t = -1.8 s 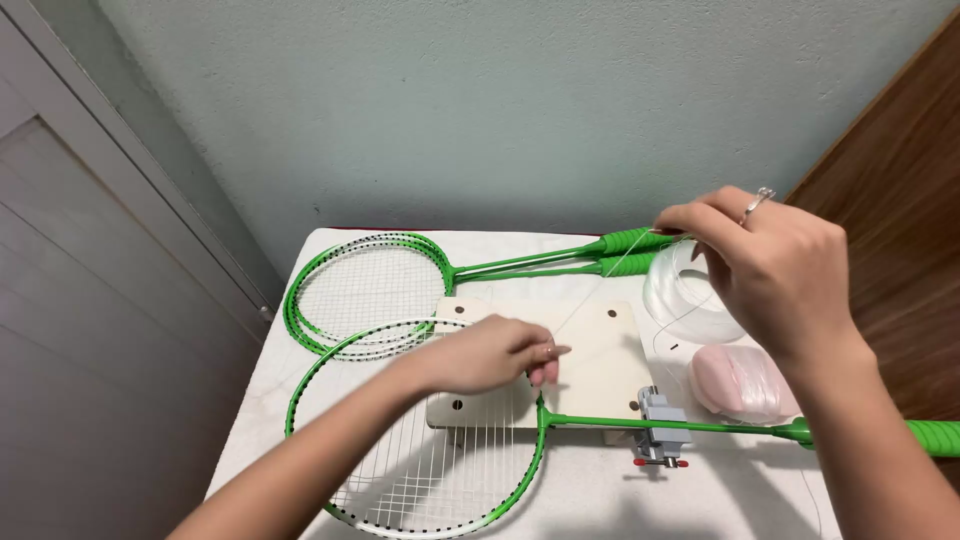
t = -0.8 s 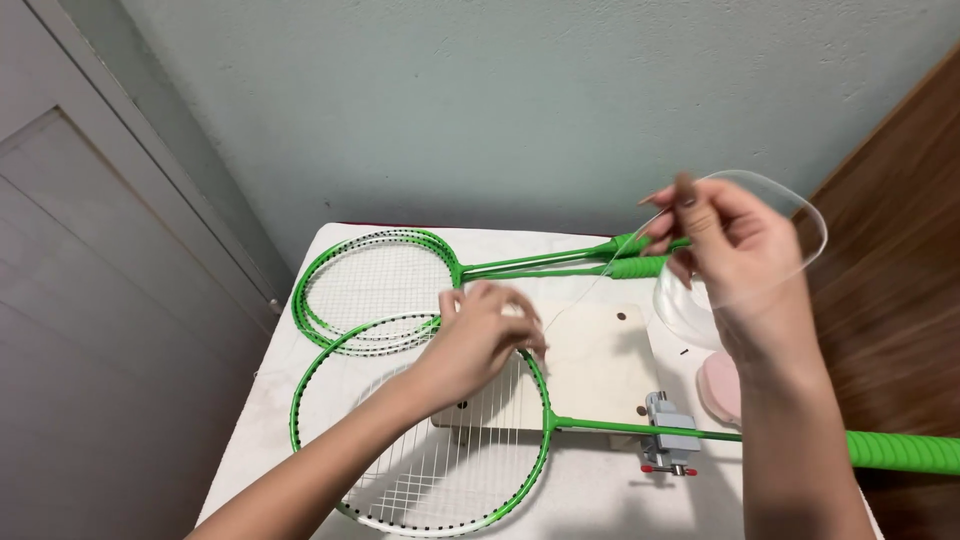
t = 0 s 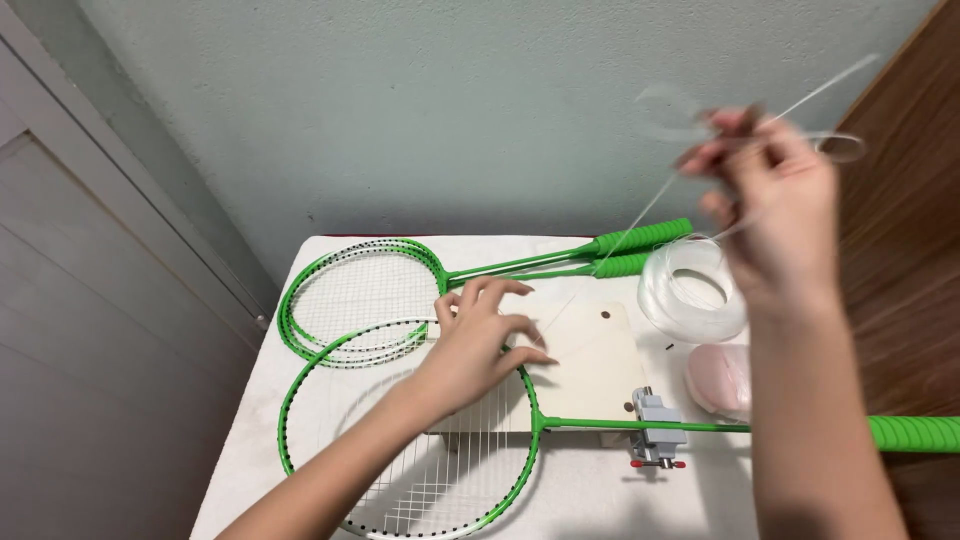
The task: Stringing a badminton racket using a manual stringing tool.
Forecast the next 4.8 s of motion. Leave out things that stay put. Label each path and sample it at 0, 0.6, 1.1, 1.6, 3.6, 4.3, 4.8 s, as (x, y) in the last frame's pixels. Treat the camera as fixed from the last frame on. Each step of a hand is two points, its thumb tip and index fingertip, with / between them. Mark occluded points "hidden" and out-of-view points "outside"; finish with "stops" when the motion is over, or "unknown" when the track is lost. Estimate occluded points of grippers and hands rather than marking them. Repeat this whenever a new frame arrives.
thin white racket string: (705, 158) (584, 103) (632, 208) (597, 186) (335, 370) (322, 353) (325, 344)
left hand: (551, 372)/(538, 351) (642, 148)/(627, 168) (560, 376)/(543, 333) (621, 196)/(615, 203) (304, 345)/(326, 343) (315, 356)/(315, 353) (321, 345)/(328, 348)
right hand: (728, 134)/(706, 135) (578, 364)/(574, 338) (695, 144)/(671, 168) (533, 346)/(527, 327) (767, 375)/(751, 350) (603, 448)/(580, 412) (618, 442)/(576, 414)

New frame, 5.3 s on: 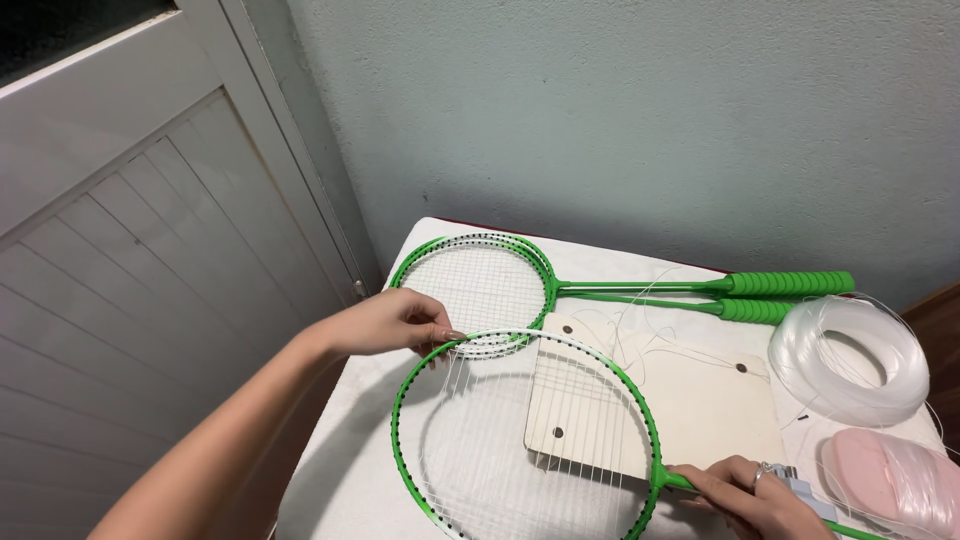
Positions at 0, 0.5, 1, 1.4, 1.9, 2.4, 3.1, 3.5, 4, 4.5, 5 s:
thin white racket string: (454, 339) (445, 332) (450, 326) (449, 339) (441, 347) (443, 345) (446, 344) (447, 342) (442, 341) (455, 336) (444, 366)
left hand: (452, 338)/(450, 353) (445, 336)/(435, 336) (451, 328)/(445, 324) (451, 341)/(446, 352) (434, 334)/(444, 342) (442, 344)/(450, 351) (437, 342)/(446, 350) (438, 356)/(438, 350) (434, 340)/(440, 349) (438, 360)/(441, 348) (435, 356)/(452, 346)
right hand: (727, 509)/(675, 469) (728, 512)/(674, 470) (724, 511)/(675, 470) (726, 512)/(676, 468) (727, 510)/(675, 469) (723, 512)/(675, 470) (725, 517)/(675, 475) (731, 516)/(678, 471) (731, 515)/(677, 470) (728, 518)/(680, 471) (752, 507)/(720, 452)

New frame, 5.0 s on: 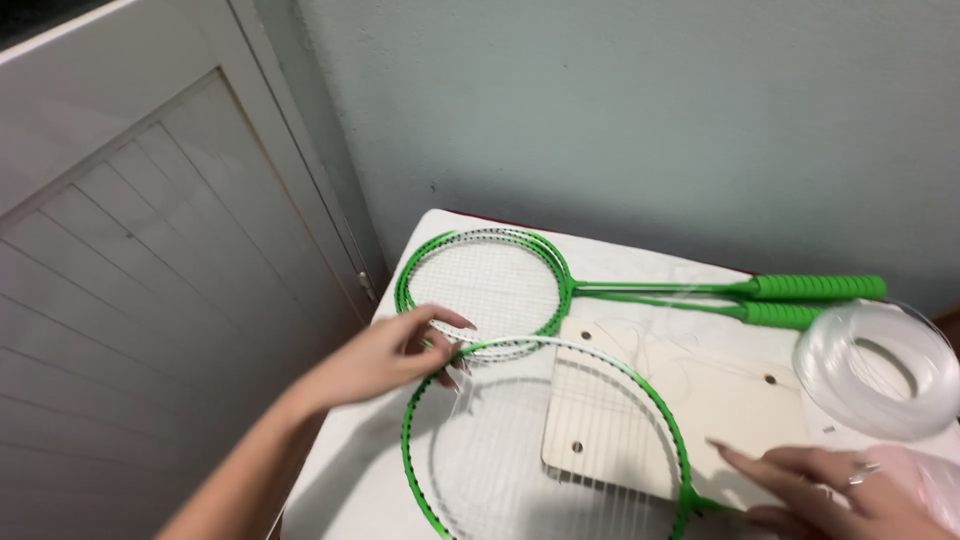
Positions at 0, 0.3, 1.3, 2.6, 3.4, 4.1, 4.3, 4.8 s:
thin white racket string: (458, 368) (474, 366) (457, 349) (477, 237) (450, 435) (467, 527) (467, 516) (466, 492)
left hand: (448, 357)/(466, 346) (449, 373)/(476, 368) (431, 370)/(460, 396) (427, 370)/(454, 359) (417, 363)/(456, 364) (419, 367)/(457, 368) (423, 365)/(461, 373) (391, 452)/(441, 446)
right hand: (773, 519)/(741, 461) (520, 355)/(491, 323) (451, 348)/(467, 347) (495, 209)/(479, 215) (457, 415)/(454, 413) outside unknown

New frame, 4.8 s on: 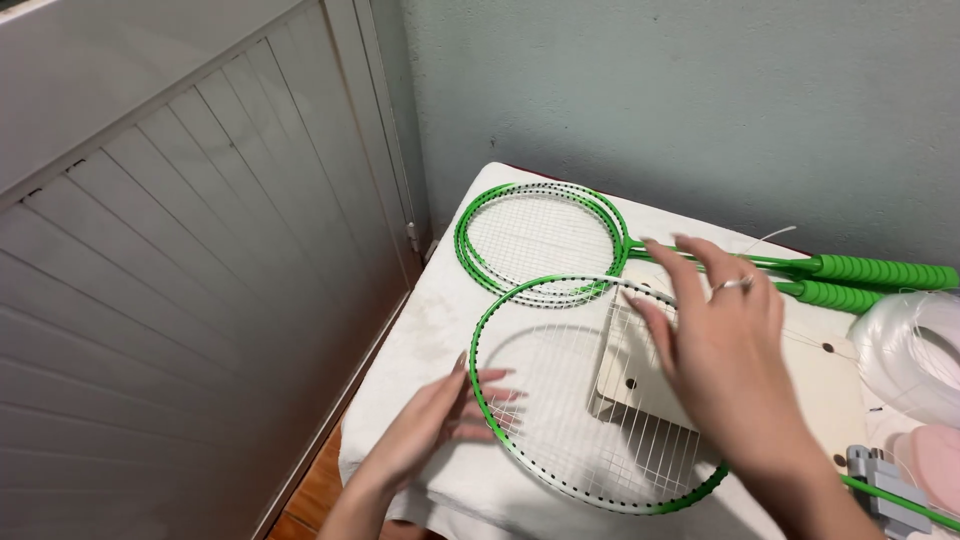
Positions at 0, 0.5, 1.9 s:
thin white racket string: (525, 413) (507, 433) (450, 446)
left hand: (461, 367)/(501, 372) (475, 431)/(497, 421) (430, 452)/(428, 460)
right hand: (634, 311)/(653, 258) (514, 469)/(514, 420) (524, 452)/(508, 414)

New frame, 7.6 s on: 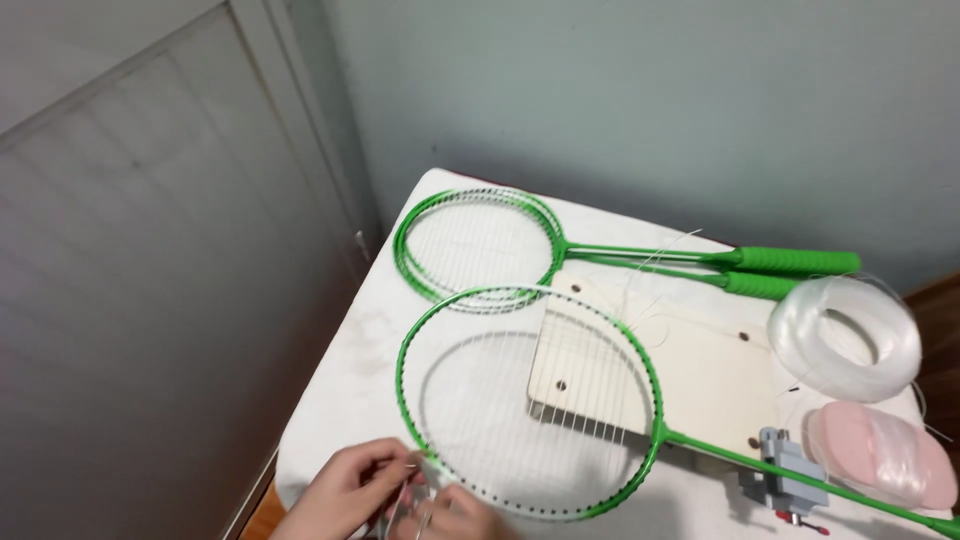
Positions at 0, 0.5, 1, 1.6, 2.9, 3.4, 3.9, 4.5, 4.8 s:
thin white racket string: (415, 477) (406, 458) (400, 480) (401, 484) (428, 385) (447, 321) (545, 162) (486, 289) (499, 290)
left hand: (408, 460)/(417, 479) (400, 458)/(411, 475) (400, 474)/(405, 499) (397, 480)/(405, 509) (288, 428)/(321, 409) (409, 368)/(417, 346) (409, 361)/(419, 345) (446, 315)/(439, 280) (470, 298)/(478, 282)
right hand: (415, 527)/(408, 532) (428, 502)/(425, 400) (443, 482)/(445, 386) (435, 480)/(449, 381) (455, 395)/(428, 371) (450, 303)/(448, 313) (617, 105)/(591, 140) (523, 183)/(506, 140) (521, 296)/(508, 279)

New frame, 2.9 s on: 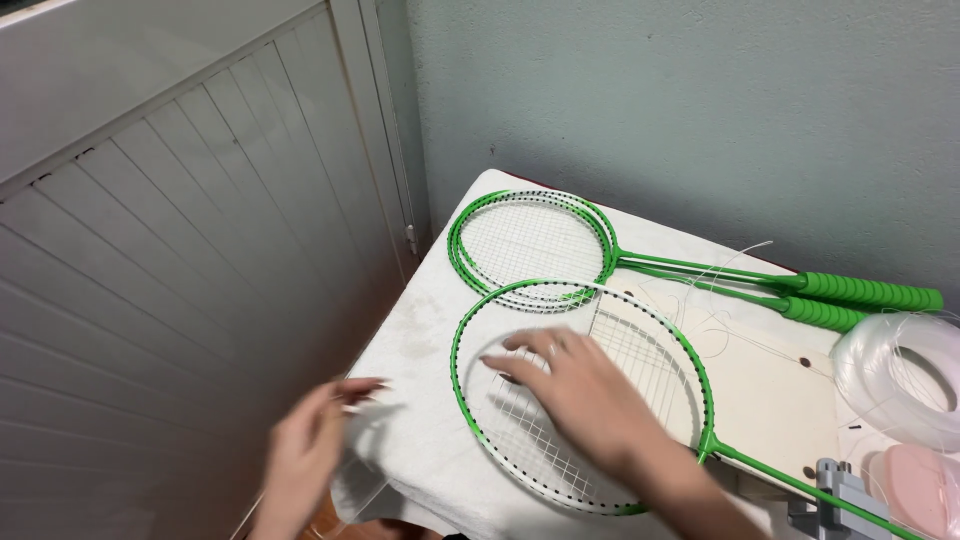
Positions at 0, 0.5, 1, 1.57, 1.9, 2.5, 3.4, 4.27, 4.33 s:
thin white racket string: (483, 375) (506, 316) (626, 172) (547, 291) (560, 293) (551, 278) (693, 149) (498, 378) (495, 391)
left hand: (346, 399)/(376, 386) (462, 359)/(470, 339) (463, 351)/(473, 338) (507, 310)/(502, 277) (530, 298)/(537, 284) (524, 297)/(537, 289) (525, 296)/(536, 286) (493, 305)/(497, 304) (493, 304)/(497, 304)
right hand: (508, 387)/(483, 361) (514, 298)/(510, 308) (706, 123)/(678, 154) (600, 191)/(587, 149) (583, 300)/(570, 283) (555, 280)/(548, 284) (827, 68)/(812, 64) (525, 365)/(510, 357) (518, 384)/(503, 372)

